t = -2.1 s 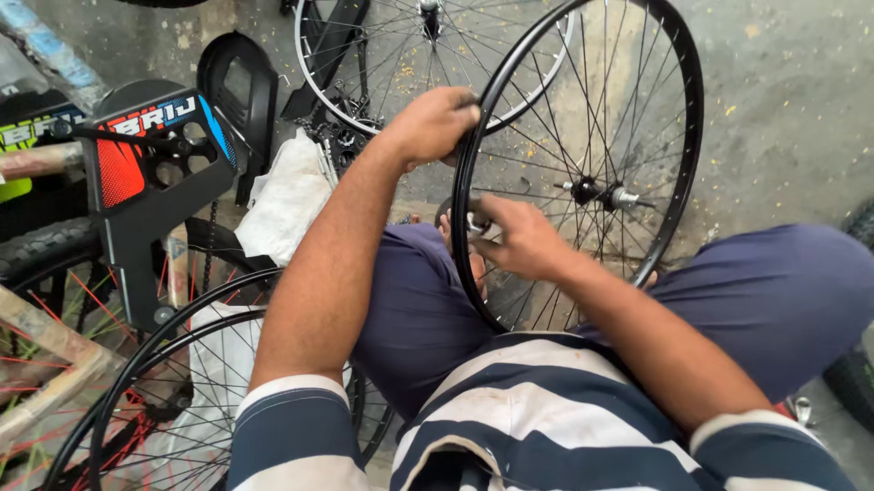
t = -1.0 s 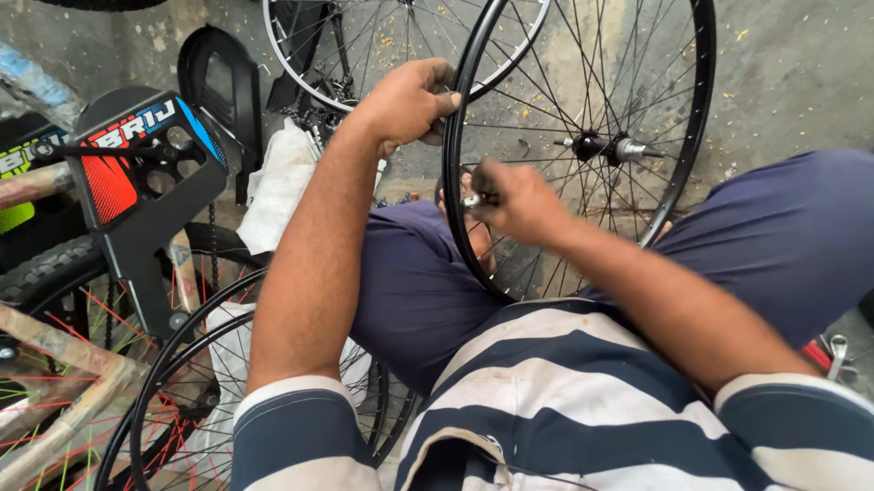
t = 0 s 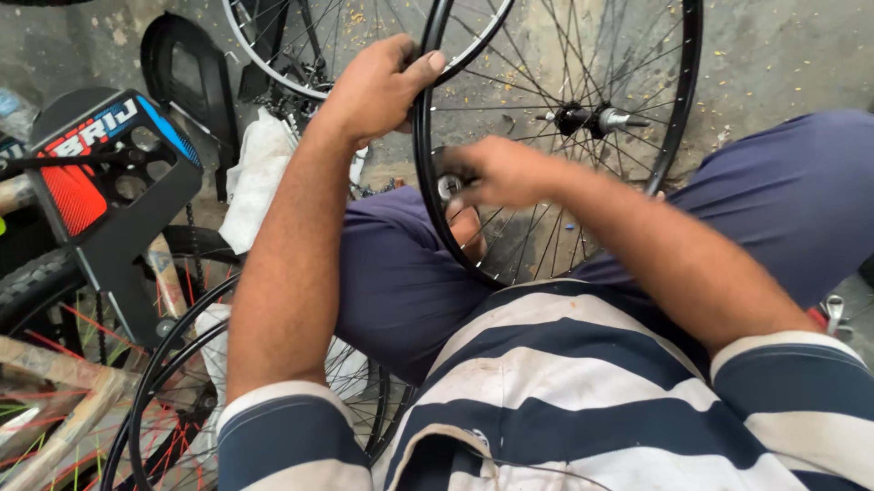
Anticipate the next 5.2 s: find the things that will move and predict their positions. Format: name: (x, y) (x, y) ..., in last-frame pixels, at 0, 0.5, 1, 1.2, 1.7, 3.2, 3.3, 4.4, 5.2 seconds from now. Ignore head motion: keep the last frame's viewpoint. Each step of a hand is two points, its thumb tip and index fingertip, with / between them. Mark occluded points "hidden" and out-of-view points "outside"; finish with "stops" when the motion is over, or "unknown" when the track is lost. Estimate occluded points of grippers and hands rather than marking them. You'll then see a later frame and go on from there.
black-rimmed spoked bicycle wheel: (578, 117) (569, 115) (560, 125) (556, 123) (555, 110) (628, 52) (626, 49) (588, 30) (596, 87)
small round metal spoke wrench: (449, 187) (439, 187) (435, 185) (433, 184) (427, 181) (541, 175) (541, 175) hidden (683, 132)
left hand: (443, 55)/(426, 73) (433, 50)/(416, 61) (423, 63)/(411, 79) (423, 60)/(410, 79) (424, 57)/(398, 68) (633, 30)/outside (633, 13)/outside (522, 121)/(523, 27) (562, 174)/(568, 139)
right hand: (447, 208)/(435, 182) (441, 182)/(433, 150) (426, 206)/(431, 194) (444, 207)/(434, 177) (433, 202)/(420, 163) (522, 142)/(513, 135) (527, 136)/(519, 143) (495, 127)/(506, 140) (678, 135)/(684, 123)

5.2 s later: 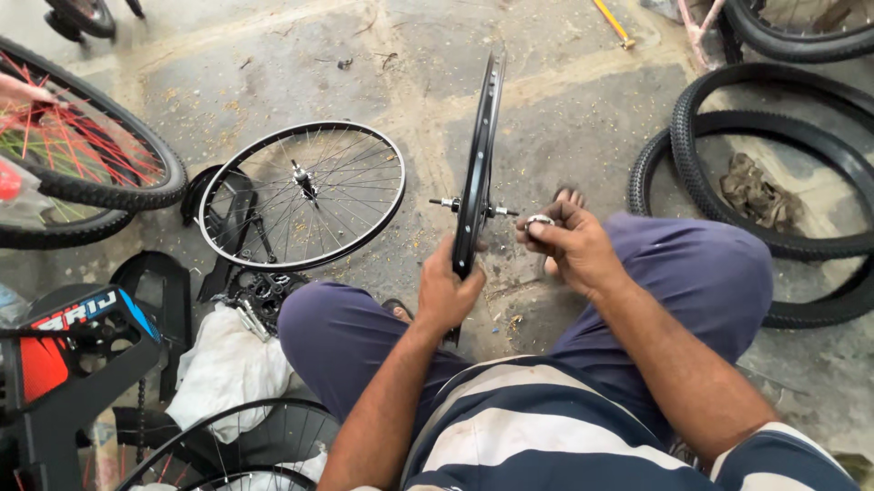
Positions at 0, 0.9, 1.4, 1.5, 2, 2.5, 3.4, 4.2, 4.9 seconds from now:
black-rimmed spoked bicycle wheel: (478, 207) (461, 220) (449, 228) (448, 226) (454, 224) (445, 226) (410, 218) (412, 217) (418, 228)
small round metal spoke wrench: (539, 222) (477, 192) hidden hidden hidden hidden (401, 223) hidden hidden
left hand: (479, 266)/(474, 244) (448, 308)/(425, 262) (441, 319)/(416, 271) (442, 320)/(415, 272) (447, 321)/(426, 271) (444, 314)/(424, 268) (394, 276)/(345, 213) (411, 270)/(361, 216) (453, 267)/(374, 212)
right hand: (537, 224)/(538, 218) (481, 204)/(480, 189) (452, 235)/(443, 225) (452, 229)/(434, 219) (454, 255)/(441, 232) (468, 230)/(453, 214) (398, 239)/(411, 222) (406, 226)/(393, 229) (433, 254)/(439, 240)

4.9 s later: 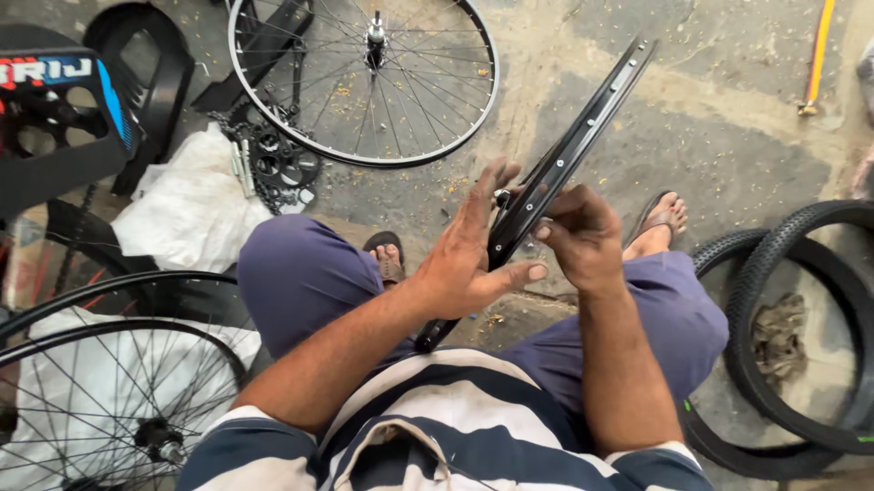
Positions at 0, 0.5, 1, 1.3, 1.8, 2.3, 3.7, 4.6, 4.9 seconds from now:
left hand: (537, 271)/(492, 153) (552, 280)/(505, 163) (544, 278)/(506, 165) (541, 278)/(500, 162) (483, 308)/(479, 236) (523, 267)/(509, 165) (530, 272)/(497, 161) (532, 280)/(503, 164) (482, 300)/(473, 216)
right hand: (517, 230)/(534, 220) (533, 210)/(552, 185) (525, 215)/(552, 187) (538, 241)/(527, 206) (541, 213)/(547, 198) (535, 212)/(527, 199) (512, 193)/(518, 159) (532, 253)/(502, 208) (508, 230)/(525, 195)

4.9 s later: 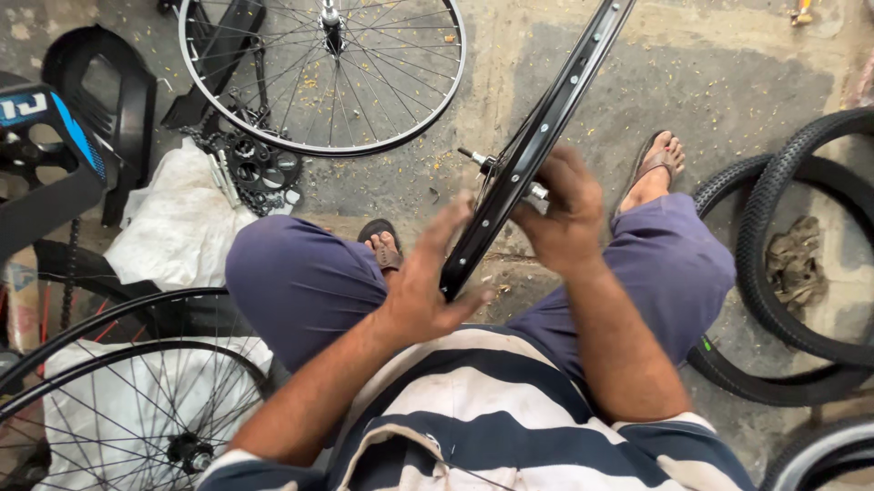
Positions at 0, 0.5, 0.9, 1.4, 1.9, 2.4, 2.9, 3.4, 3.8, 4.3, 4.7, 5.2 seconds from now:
black-rimmed spoked bicycle wheel: (516, 175) (499, 161) (501, 160) (510, 168) (509, 165) (513, 168) (520, 168) (503, 170) (501, 173) (506, 164) (515, 168) (519, 169)
small round metal spoke wrench: (537, 191) hidden hidden hidden hidden (533, 191) (542, 161) (552, 130) (560, 104) hidden hidden hidden
left hand: (489, 283)/(466, 201) (506, 230)/(472, 130) (514, 239)/(458, 130) (521, 245)/(459, 131) (521, 244)/(461, 133) (529, 246)/(471, 133) (530, 248)/(475, 137) (477, 291)/(444, 210) (491, 234)/(476, 153) (518, 241)/(465, 129) (529, 250)/(476, 135) (531, 252)/(472, 136)
right hand: (506, 208)/(518, 170) (513, 175)/(506, 160) (488, 188)/(515, 184) (472, 170)/(488, 150) (474, 182)/(515, 190) (497, 199)/(496, 157) (494, 172)/(493, 140) (497, 201)/(499, 168) (563, 125)/(567, 113) (509, 195)/(493, 152) (490, 174)/(517, 182) (492, 179)/(501, 157)

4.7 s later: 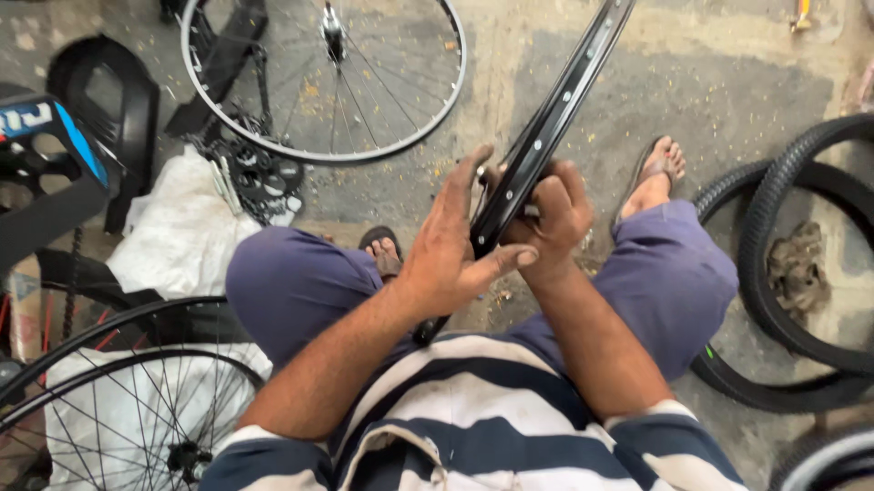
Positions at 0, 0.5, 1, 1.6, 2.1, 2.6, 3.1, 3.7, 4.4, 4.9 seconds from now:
black-rimmed spoked bicycle wheel: (516, 180) (521, 181) (518, 182) (515, 182) (500, 182) (503, 180) (511, 182) (511, 180) (496, 178) (494, 176)
small round metal spoke wrench: hidden hidden (530, 210) (534, 210) (526, 201) (526, 191) (528, 199) (530, 209) (541, 170) (537, 181)
left hand: (531, 262)/(478, 148) (533, 263)/(474, 149) (527, 259)/(469, 150) (529, 258)/(468, 149) (475, 253)/(471, 157) (515, 255)/(459, 149) (523, 262)/(462, 152) (519, 258)/(458, 150) (465, 279)/(455, 201) (501, 252)/(448, 151)
right hand: (491, 186)/(519, 193) (494, 189)/(502, 168) (488, 185)/(524, 193) (510, 196)/(528, 161) (502, 211)/(518, 179) (479, 188)/(509, 167) (496, 178)/(512, 158) (490, 210)/(520, 201) (519, 199)/(549, 159) (499, 200)/(484, 170)

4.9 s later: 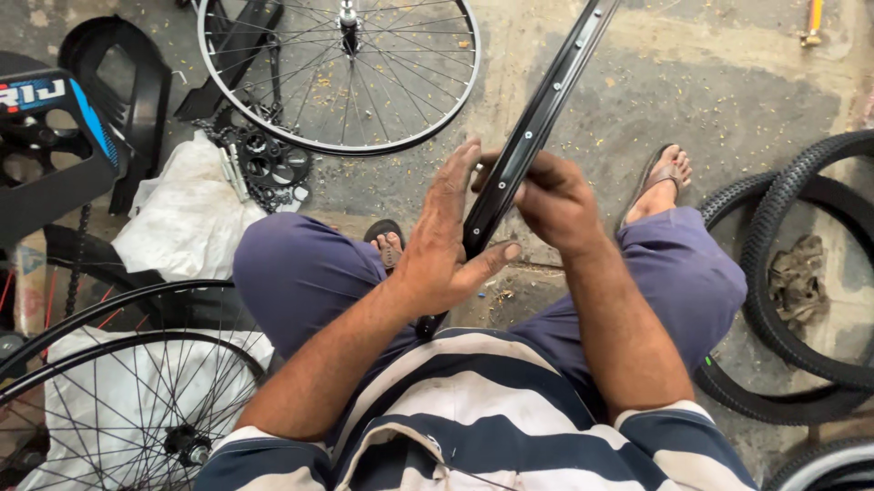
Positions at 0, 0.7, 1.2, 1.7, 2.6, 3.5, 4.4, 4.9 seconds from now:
black-rimmed spoked bicycle wheel: (511, 173) (518, 176) (512, 177) (526, 177) (535, 177) (517, 182) (525, 182) (529, 177)
small round metal spoke wrench: (552, 181) (546, 195) (543, 203) (540, 210) (564, 202) hidden hidden hidden
left hand: (513, 248)/(466, 146) (531, 262)/(474, 152) (520, 257)/(465, 153) (530, 264)/(475, 155) (494, 297)/(485, 216) (493, 253)/(476, 146) (504, 256)/(481, 150) (504, 257)/(488, 151)
right hand: (513, 197)/(499, 167) (509, 195)/(523, 160) (486, 182)/(491, 150) (497, 203)/(529, 204) (540, 177)/(564, 152) (549, 163)/(530, 136) (558, 187)/(547, 151) (504, 196)/(500, 162)

